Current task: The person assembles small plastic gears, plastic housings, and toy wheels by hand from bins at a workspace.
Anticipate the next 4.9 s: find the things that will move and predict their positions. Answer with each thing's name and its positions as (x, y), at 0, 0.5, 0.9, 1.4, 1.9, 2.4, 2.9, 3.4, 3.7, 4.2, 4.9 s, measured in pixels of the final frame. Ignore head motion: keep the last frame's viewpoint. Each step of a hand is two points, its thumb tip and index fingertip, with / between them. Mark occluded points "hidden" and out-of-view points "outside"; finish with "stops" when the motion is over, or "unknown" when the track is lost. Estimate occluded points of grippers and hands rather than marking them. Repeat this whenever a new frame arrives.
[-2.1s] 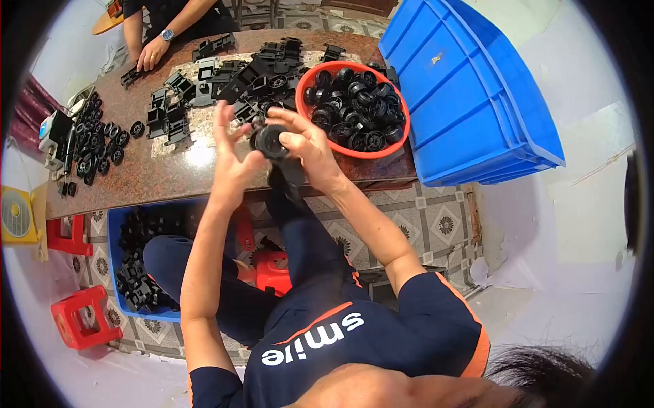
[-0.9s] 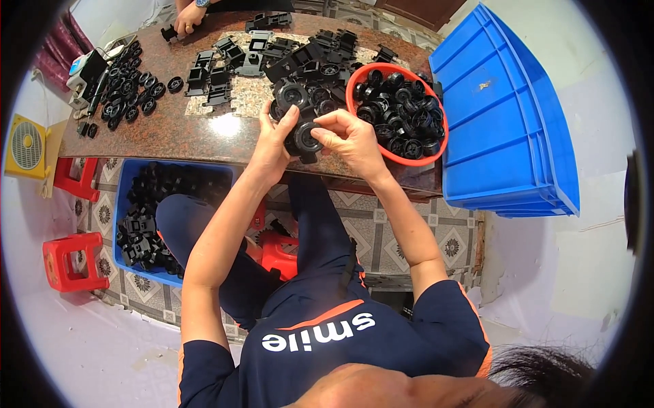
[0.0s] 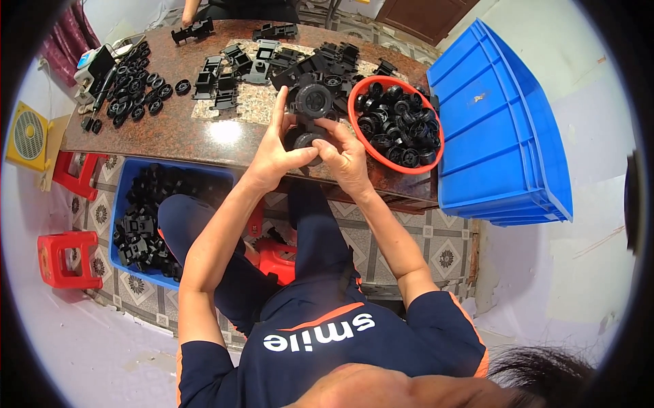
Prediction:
black plastic toy chassis: (300, 123) (132, 207) hidden hidden hidden hidden hidden hidden hidden hidden hidden
black toy wheel: (314, 100) (125, 197) hidden hidden hidden hidden hidden hidden hidden hidden hidden
black plastic toy chassis: hidden (292, 107) (299, 117) (289, 148) (308, 154) (306, 158) (320, 160) (287, 143) (289, 141) (294, 140) (292, 135)
black toy wheel: hidden hidden hidden (374, 114) (356, 120) (322, 133) (330, 147) (283, 112) (284, 110) (289, 109) (298, 112)
black toy wheel: hidden hidden hidden hidden hidden hidden hidden hidden (364, 122) (339, 126) (304, 149)
left hand: (315, 149)/(283, 90) (142, 194)/(118, 209) (260, 109)/(250, 104) (299, 127)/(301, 124) (318, 142)/(311, 128) (320, 146)/(307, 126) (330, 157)/(325, 129) (280, 113)/(289, 123) (281, 111)/(284, 115) (287, 109)/(289, 112) (298, 113)/(289, 107)
right hand: (316, 142)/(314, 120) (295, 120)/(301, 97) (292, 126)/(302, 100) (369, 117)/(377, 116) (365, 121)/(369, 114) (327, 134)/(333, 121) (334, 151)/(325, 121) (352, 120)/(360, 119) (360, 126)/(370, 121) (351, 127)/(345, 117) (311, 146)/(304, 134)

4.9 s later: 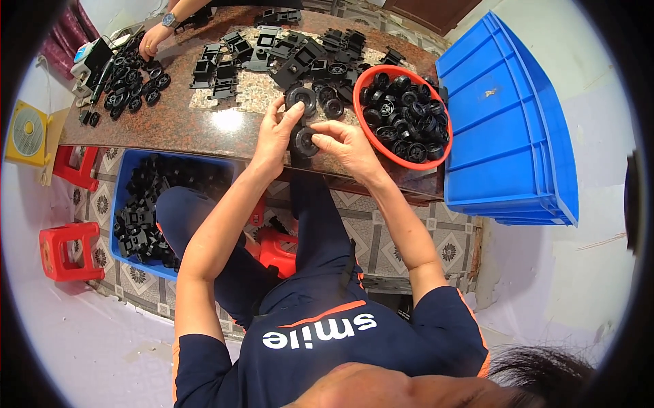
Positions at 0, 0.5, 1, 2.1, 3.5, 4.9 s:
black plastic toy chassis: (294, 126) (301, 122) (309, 131) (312, 148) (298, 140) (288, 120)
black toy wheel: (307, 142) (317, 134) (324, 148) (293, 171) hidden hidden
black toy wheel: hidden hidden hidden (349, 121) (290, 107) (295, 91)
black toy wheel: hidden hidden hidden hidden (379, 88) (305, 138)
left hand: (300, 104)/(291, 97) (318, 130)/(284, 92) (320, 139)/(287, 87) (299, 111)/(313, 119) (279, 99)/(288, 108) (307, 139)/(267, 87)
right hand: (314, 138)/(307, 126) (321, 135)/(312, 112) (325, 149)/(317, 115) (358, 116)/(352, 106) (376, 90)/(389, 87) (303, 132)/(304, 103)

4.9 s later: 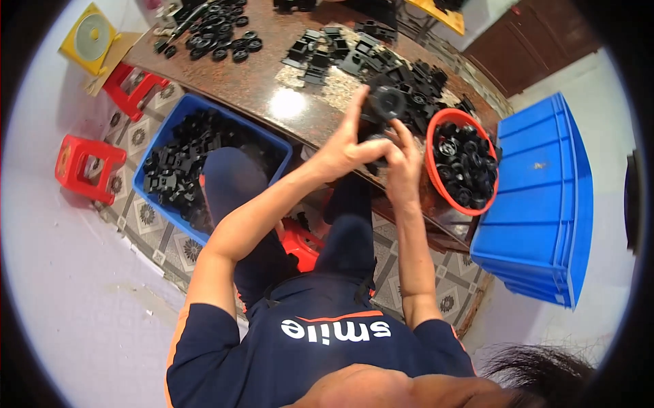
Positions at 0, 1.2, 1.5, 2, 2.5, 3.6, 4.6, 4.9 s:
black plastic toy chassis: hidden (341, 89) (326, 95) (348, 114) (352, 131) (364, 136) (333, 126) (337, 119)
black toy wheel: hidden hidden hidden (406, 108) (383, 112) (385, 134) (340, 97) (348, 100)
black toy wheel: hidden (389, 120) (389, 120) (389, 120) hidden hidden (375, 126) (351, 137)
left hand: (387, 147)/(362, 89) (351, 93)/(345, 83) (338, 90)/(338, 85) (359, 125)/(351, 95) (370, 139)/(358, 104) (378, 137)/(372, 109) (339, 101)/(331, 99) (347, 103)/(333, 95)
right hand: (383, 140)/(386, 116) (344, 115)/(349, 108) (391, 109)/(393, 102) (397, 108)/(398, 106) (396, 117)/(398, 105) (387, 131)/(398, 108) (384, 125)/(382, 120) (361, 135)/(356, 124)

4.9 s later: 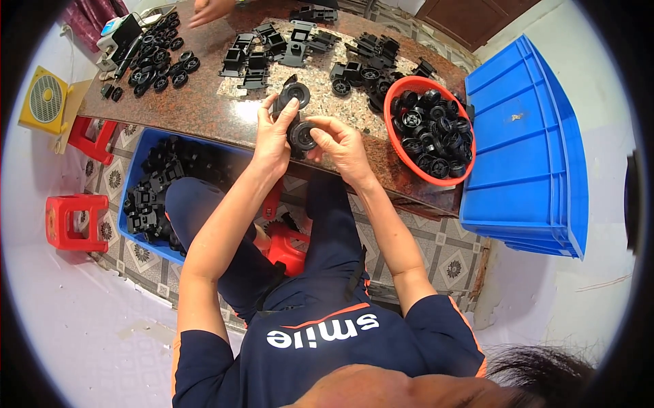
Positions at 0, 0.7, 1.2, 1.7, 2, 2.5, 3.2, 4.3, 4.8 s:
black plastic toy chassis: (290, 118) (290, 118) (303, 120) (308, 121) (333, 121) (313, 128) (313, 146) (329, 146) (317, 161)
black toy wheel: (294, 97) (294, 96) (308, 96) (318, 101) (345, 135) hidden hidden hidden hidden
black toy wheel: hidden hidden hidden hidden hidden hidden (406, 98) (337, 146) (325, 126)
left hand: (292, 102)/(279, 95) (295, 102)/(274, 96) (321, 124)/(287, 97) (327, 135)/(290, 94) (333, 158)/(305, 89) (287, 113)/(317, 110) (335, 155)/(313, 112) (342, 157)/(330, 120) (318, 117)/(324, 119)
right hand: (314, 131)/(307, 121) (312, 130)/(309, 118) (322, 124)/(322, 111) (326, 134)/(315, 128) (335, 146)/(346, 96) (327, 177)/(326, 150) (409, 94)/(416, 91) (346, 150)/(334, 115) (410, 121)/(406, 108)

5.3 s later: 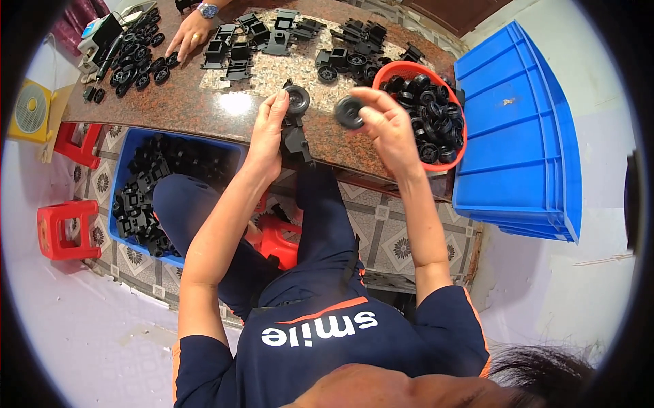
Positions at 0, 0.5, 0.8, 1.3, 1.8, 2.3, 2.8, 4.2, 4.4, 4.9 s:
black plastic toy chassis: (295, 133) (292, 127) (293, 127) (320, 118) (127, 181) hidden hidden hidden hidden hidden
black toy wheel: (295, 100) (298, 102) (300, 104) (336, 92) (115, 169) hidden hidden hidden hidden hidden
black toy wheel: (350, 112) (308, 146) (308, 147) (339, 148) hidden hidden hidden hidden hidden hidden
left hand: (282, 92)/(290, 98) (290, 95)/(283, 93) (289, 95)/(287, 94) (336, 153)/(297, 79) (144, 174)/(108, 174) (198, 213)/(178, 207) (170, 170)/(146, 170) (220, 225)/(192, 222) (210, 236)/(187, 226) (223, 111)/(208, 84)
right hand: (365, 108)/(353, 93) (318, 144)/(307, 127) (316, 144)/(307, 129) (341, 139)/(335, 105) (313, 107)/(311, 98) (311, 114)/(313, 97) (314, 116)/(316, 98) (310, 119)/(312, 100) (302, 119)/(304, 100) (304, 83)/(318, 71)

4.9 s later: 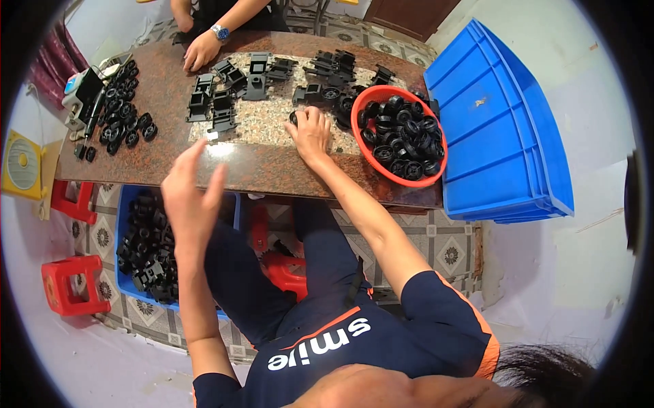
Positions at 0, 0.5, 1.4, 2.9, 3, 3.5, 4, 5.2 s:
black plastic toy chassis: (310, 95) (310, 67) (237, 155) (274, 158) (274, 159) (278, 157) (295, 176) (224, 159)
black toy wheel: hidden (310, 100) (307, 112) (288, 162) (303, 157) (284, 165) (301, 177) (209, 133)
left hand: (220, 167)/(202, 142) (271, 146)/(258, 125) (207, 129)/(243, 133) (264, 156)/(267, 149) (265, 156)/(268, 149) (268, 157)/(269, 147) (305, 186)/(297, 159) (210, 132)/(219, 137)
right hand: (287, 122)/(299, 109) (313, 74)/(323, 62) (300, 118)/(303, 105) (295, 156)/(294, 147) (307, 152)/(310, 142) (287, 161)/(290, 151) (301, 175)/(293, 145) (300, 125)/(309, 100)

